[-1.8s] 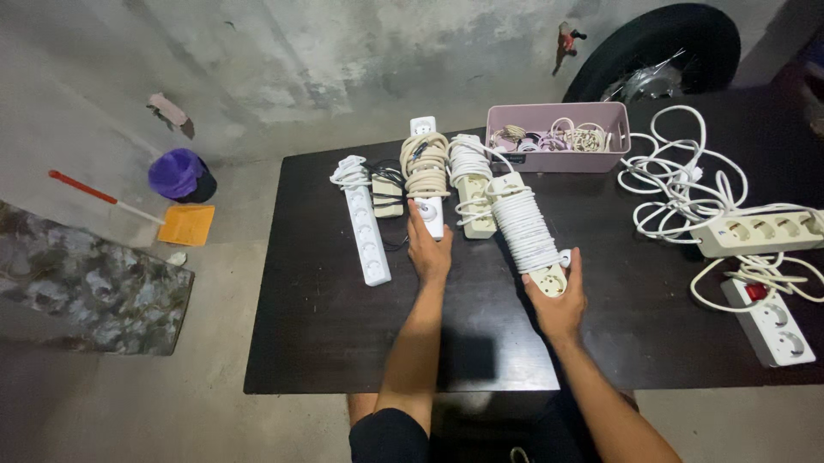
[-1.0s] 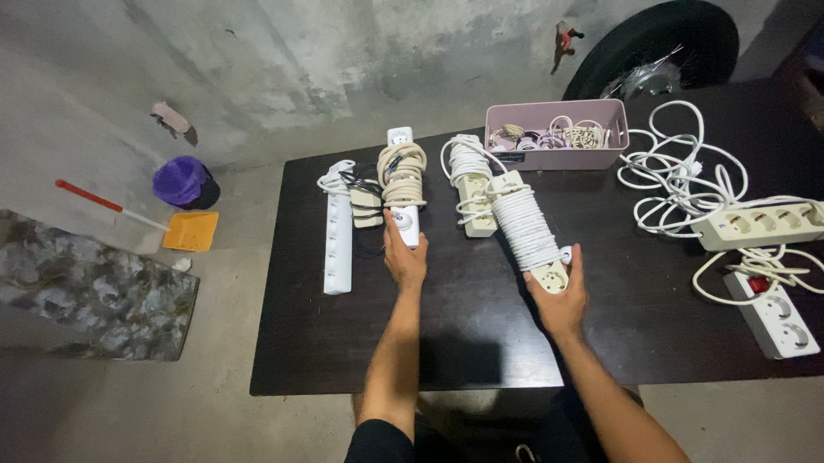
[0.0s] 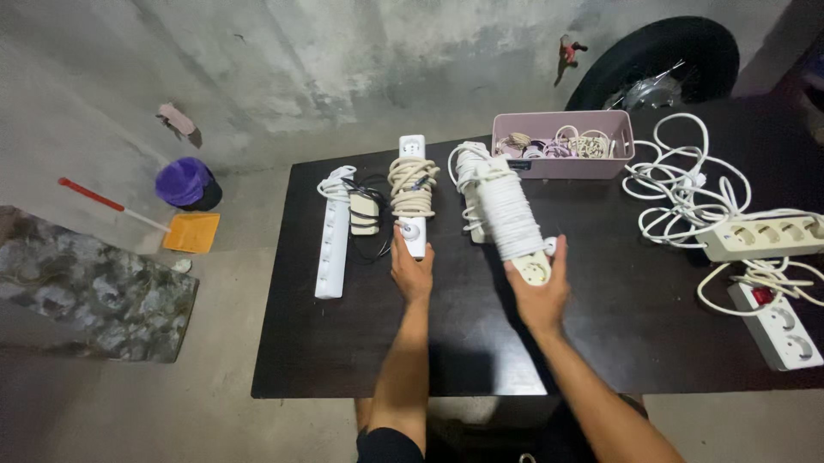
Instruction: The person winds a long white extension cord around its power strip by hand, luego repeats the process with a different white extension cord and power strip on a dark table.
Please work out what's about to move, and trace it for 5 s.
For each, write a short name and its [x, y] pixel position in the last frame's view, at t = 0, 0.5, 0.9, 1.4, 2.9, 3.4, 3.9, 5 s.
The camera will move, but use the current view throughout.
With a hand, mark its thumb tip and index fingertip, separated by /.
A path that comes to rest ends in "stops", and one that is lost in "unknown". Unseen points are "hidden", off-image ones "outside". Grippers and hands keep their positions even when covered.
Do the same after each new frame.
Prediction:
cream power strip tightly wrapped in white cord: [511, 219] [457, 186] [451, 187] [444, 198] stops
left hand: [429, 246]/[395, 224] [427, 241]/[391, 224] [425, 241]/[389, 225] [421, 237]/[385, 222] [431, 257]/[389, 239] [553, 286]/[533, 248] [639, 275]/[628, 237] [692, 257]/[686, 248]
right hand: [509, 266]/[564, 237] [452, 228]/[505, 197] [445, 226]/[494, 195] [429, 236]/[473, 196] [472, 280]/[470, 241] [591, 294]/[620, 255] [708, 264]/[751, 244] [726, 253]/[747, 238]

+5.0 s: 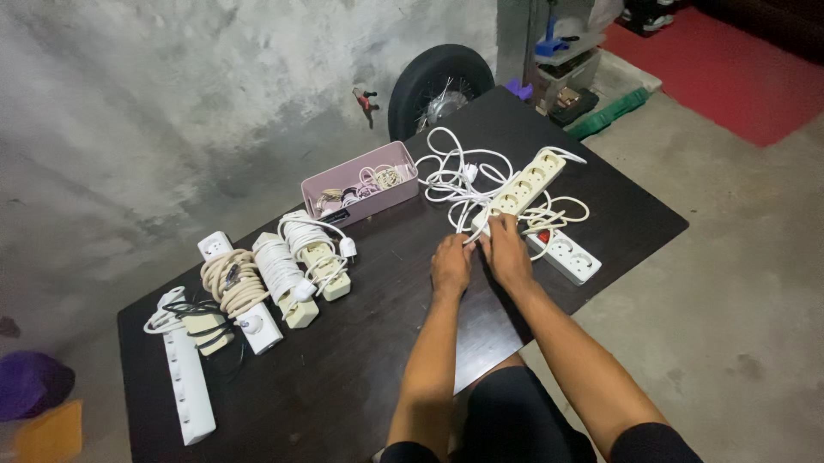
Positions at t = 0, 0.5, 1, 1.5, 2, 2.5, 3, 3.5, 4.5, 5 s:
cream five-socket power strip with long white cord: [520, 190] [476, 212] [436, 242] [425, 271] [400, 316] [379, 350] stops
left hand: [473, 246]/[468, 240] [445, 278]/[438, 272] [428, 315]/[414, 316] [394, 343]/[382, 336] [348, 376]/[339, 368] [325, 381]/[308, 373] [321, 382]/[305, 362] stops
right hand: [483, 236]/[489, 220] [456, 271]/[456, 254] [432, 307]/[429, 288] [412, 342]/[403, 316] [385, 366]/[370, 350] [412, 326]/[426, 311] [423, 292]/[424, 255] [414, 296]/[425, 275] [435, 277]/[432, 264] [419, 297]/[430, 293]

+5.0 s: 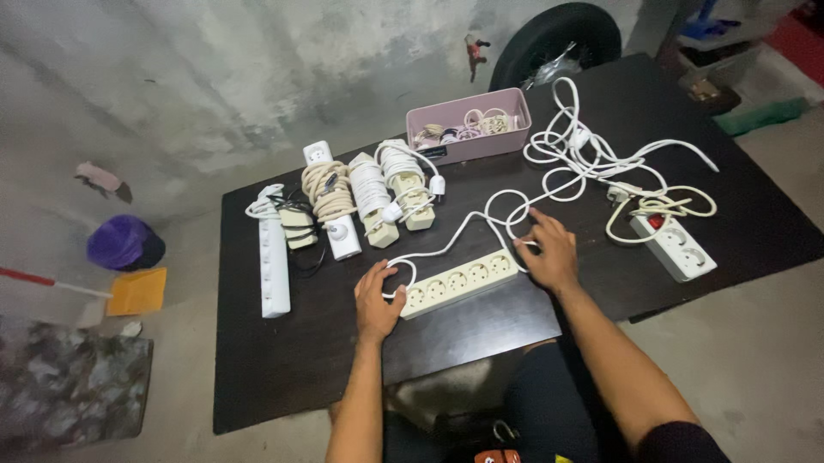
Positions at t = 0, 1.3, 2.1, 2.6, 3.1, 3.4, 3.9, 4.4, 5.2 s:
cream five-socket power strip with long white cord: [458, 282] [458, 282] [455, 281] [447, 284] [443, 278] [439, 288] [441, 283] stops
left hand: [402, 290]/[393, 271] [403, 290]/[394, 269] [439, 284]/[436, 271] [397, 274]/[402, 274] [393, 275]/[392, 251] [447, 274]/[448, 245] [412, 254]/[404, 265] [402, 251]/[388, 250] [402, 245]/[394, 262]
right hand: [515, 243]/[526, 242] [525, 219]/[519, 210] [450, 267]/[454, 257] [524, 231]/[513, 224] [514, 238]/[511, 228] [466, 270]/[466, 261] [494, 235]/[502, 230] [518, 241]/[512, 231] [519, 236]/[520, 227]

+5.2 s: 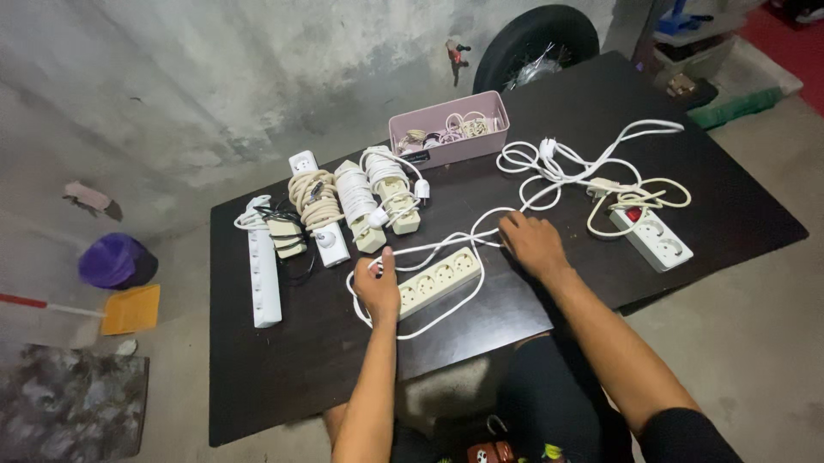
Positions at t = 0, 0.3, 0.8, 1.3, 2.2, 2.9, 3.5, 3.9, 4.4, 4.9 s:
left hand: [389, 251]/[382, 269] [401, 256]/[391, 244] [449, 271]/[460, 262] [418, 248]/[424, 255] [452, 248]/[451, 234] [429, 246]/[436, 251] [385, 247]/[399, 248] [428, 261]/[411, 242] [404, 260]/[399, 248] [363, 259]/[358, 260]
right hand: [505, 236]/[505, 227] [477, 254]/[468, 245] [473, 253]/[467, 239] [497, 234]/[496, 226] [465, 249]/[457, 237] [462, 254]/[474, 232] [482, 243]/[486, 232] [453, 267]/[447, 252] [463, 296]/[449, 257] [483, 248]/[483, 226]

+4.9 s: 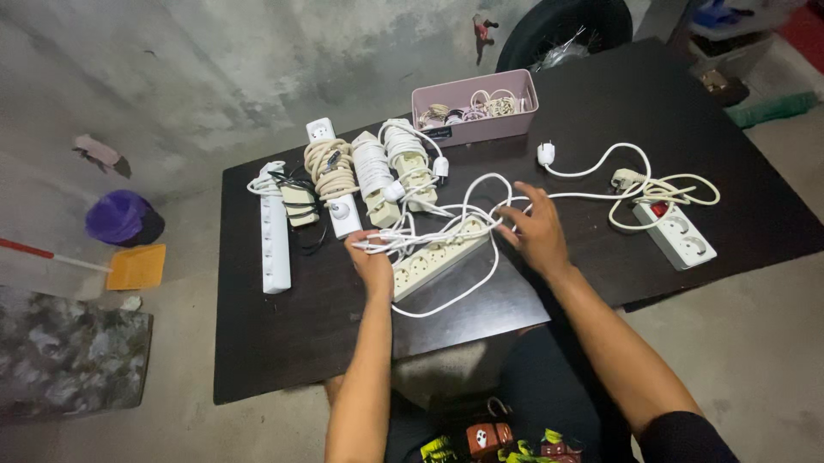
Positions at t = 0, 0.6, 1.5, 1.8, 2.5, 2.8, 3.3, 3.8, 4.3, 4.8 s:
cream five-socket power strip with long white cord: [434, 257] [438, 260] [451, 236] [467, 234] [487, 206] [489, 204] [487, 226] [488, 221] [478, 230] [482, 228]
left hand: [374, 232]/[370, 233] [421, 308]/[399, 236] [438, 255]/[398, 200] [435, 255]/[414, 214] [389, 223]/[403, 204] [450, 236]/[424, 203] [427, 239]/[421, 207] [442, 232]/[409, 204] [440, 218]/[441, 207] [447, 216]/[450, 207]
right hand: [499, 229]/[502, 207] [512, 233]/[518, 223] [479, 240]/[478, 214] [480, 237]/[468, 217] [505, 215]/[512, 188] [501, 222]/[511, 198] [487, 255]/[481, 206] [468, 250]/[479, 193] [467, 253]/[466, 201] [474, 250]/[463, 197]

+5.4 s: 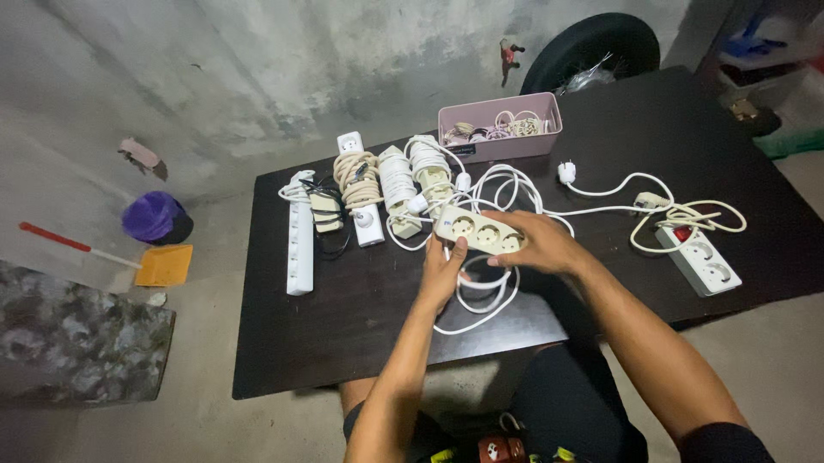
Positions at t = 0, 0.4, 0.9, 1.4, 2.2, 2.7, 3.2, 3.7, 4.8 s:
cream five-socket power strip with long white cord: [502, 240] [502, 239] [496, 247] [504, 247] [510, 250] [508, 250] [506, 248] [503, 248] [504, 259]
left hand: [462, 239]/[450, 220] [451, 233]/[436, 218] [457, 240]/[442, 210] [443, 246]/[445, 229] [469, 253]/[469, 240] [462, 260]/[460, 262] [463, 258]/[461, 252] [458, 261]/[458, 251] [322, 278]/[300, 265]
right hand: [492, 269]/[484, 214] [491, 266]/[483, 212] [483, 262]/[481, 218] [496, 262]/[477, 221] [498, 265]/[471, 240] [497, 264]/[470, 235] [498, 262]/[470, 228] [491, 262]/[467, 226] [494, 275]/[477, 254]

